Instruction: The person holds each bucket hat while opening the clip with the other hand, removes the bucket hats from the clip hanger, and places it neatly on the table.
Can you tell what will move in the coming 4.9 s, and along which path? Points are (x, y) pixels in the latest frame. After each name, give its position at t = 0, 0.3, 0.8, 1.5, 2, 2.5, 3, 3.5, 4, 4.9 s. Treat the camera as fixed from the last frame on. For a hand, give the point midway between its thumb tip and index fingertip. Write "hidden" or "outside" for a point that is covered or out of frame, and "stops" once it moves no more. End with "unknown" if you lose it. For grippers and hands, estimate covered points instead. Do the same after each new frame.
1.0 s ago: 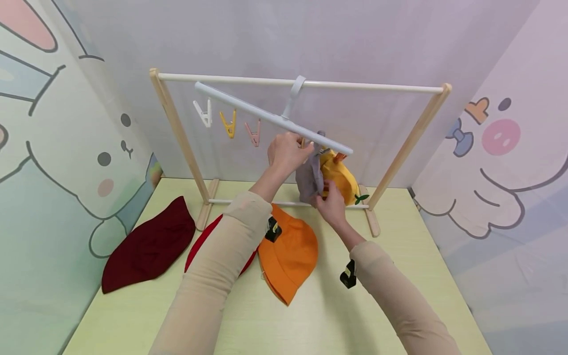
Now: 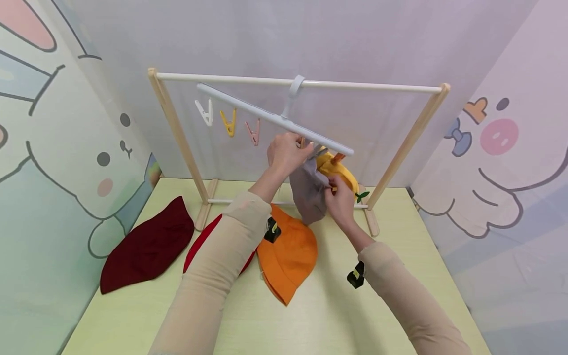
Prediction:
gray bucket hat: (309, 190) (312, 194) (316, 199) (319, 204) (317, 206) (317, 210) (317, 210) (316, 213) (312, 219) (309, 223)
left hand: (306, 148) (306, 148) (306, 148) (305, 148) (306, 148) (303, 143) (309, 150) (317, 156) (320, 160) (320, 161)
right hand: (329, 184) (332, 185) (339, 190) (343, 196) (341, 200) (338, 202) (336, 202) (334, 203) (327, 207) (320, 211)

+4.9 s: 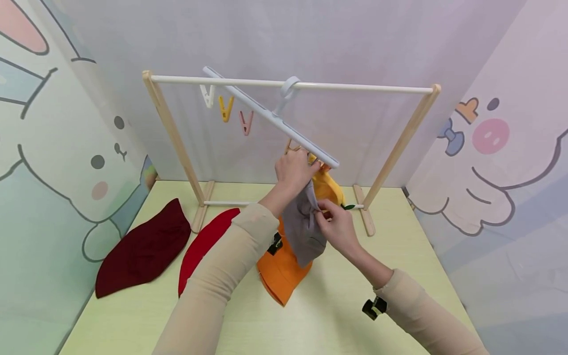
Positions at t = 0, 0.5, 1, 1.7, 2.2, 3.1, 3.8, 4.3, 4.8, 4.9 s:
gray bucket hat: (304, 223) (304, 224) (306, 226) (307, 229) (309, 232) (319, 228) (330, 223) (339, 223) stops
left hand: (315, 162) (313, 159) (310, 159) (312, 161) (316, 162) (321, 163) (326, 163) stops
right hand: (315, 211) (316, 211) (321, 209) (321, 211) (324, 212) (337, 210) (353, 207) (364, 206) stops

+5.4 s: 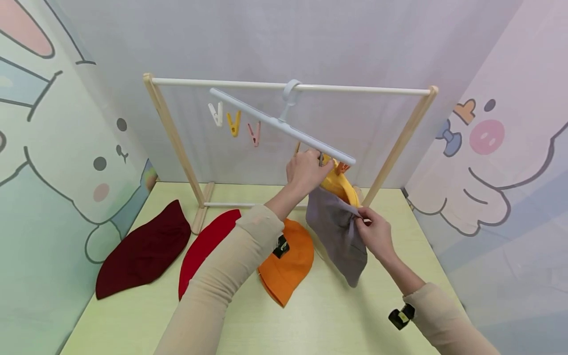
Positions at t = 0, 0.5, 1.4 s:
gray bucket hat: (336, 233) (332, 240) (335, 244)

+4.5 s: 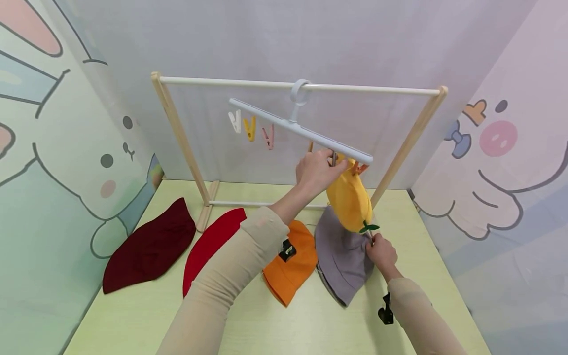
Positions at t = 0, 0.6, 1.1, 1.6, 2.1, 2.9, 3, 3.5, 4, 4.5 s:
yellow bucket hat with green sprout: (350, 198) (350, 198) (350, 198) (350, 198) (350, 198) (350, 198) (350, 198) (350, 198) (329, 211) (328, 210)
right hand: (375, 246) (374, 242) (376, 236) (372, 228) (363, 222) (355, 217) (353, 217) (344, 216) (337, 215) (333, 211)

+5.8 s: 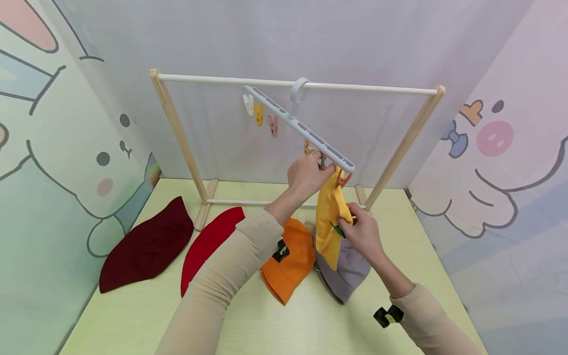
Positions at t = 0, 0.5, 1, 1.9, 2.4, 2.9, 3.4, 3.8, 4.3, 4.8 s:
yellow bucket hat with green sprout: (332, 219) (333, 219) (334, 219) (332, 227) (329, 231) stops
left hand: (331, 166) (331, 168) (330, 165) (345, 175) (347, 181) stops

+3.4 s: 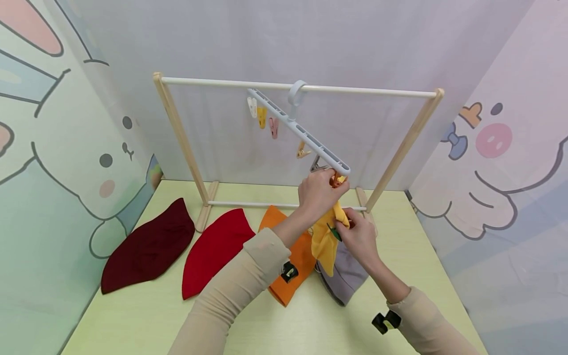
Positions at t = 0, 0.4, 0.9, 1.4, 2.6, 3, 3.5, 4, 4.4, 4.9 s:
yellow bucket hat with green sprout: (327, 234) (326, 234) (327, 234) (330, 236) (342, 232) (352, 225) (375, 222) (401, 224) (418, 228) (421, 235)
right hand: (338, 219) (337, 218) (337, 219) (341, 219) (360, 214) (372, 207) (399, 201) (431, 202) (448, 203) (449, 209)

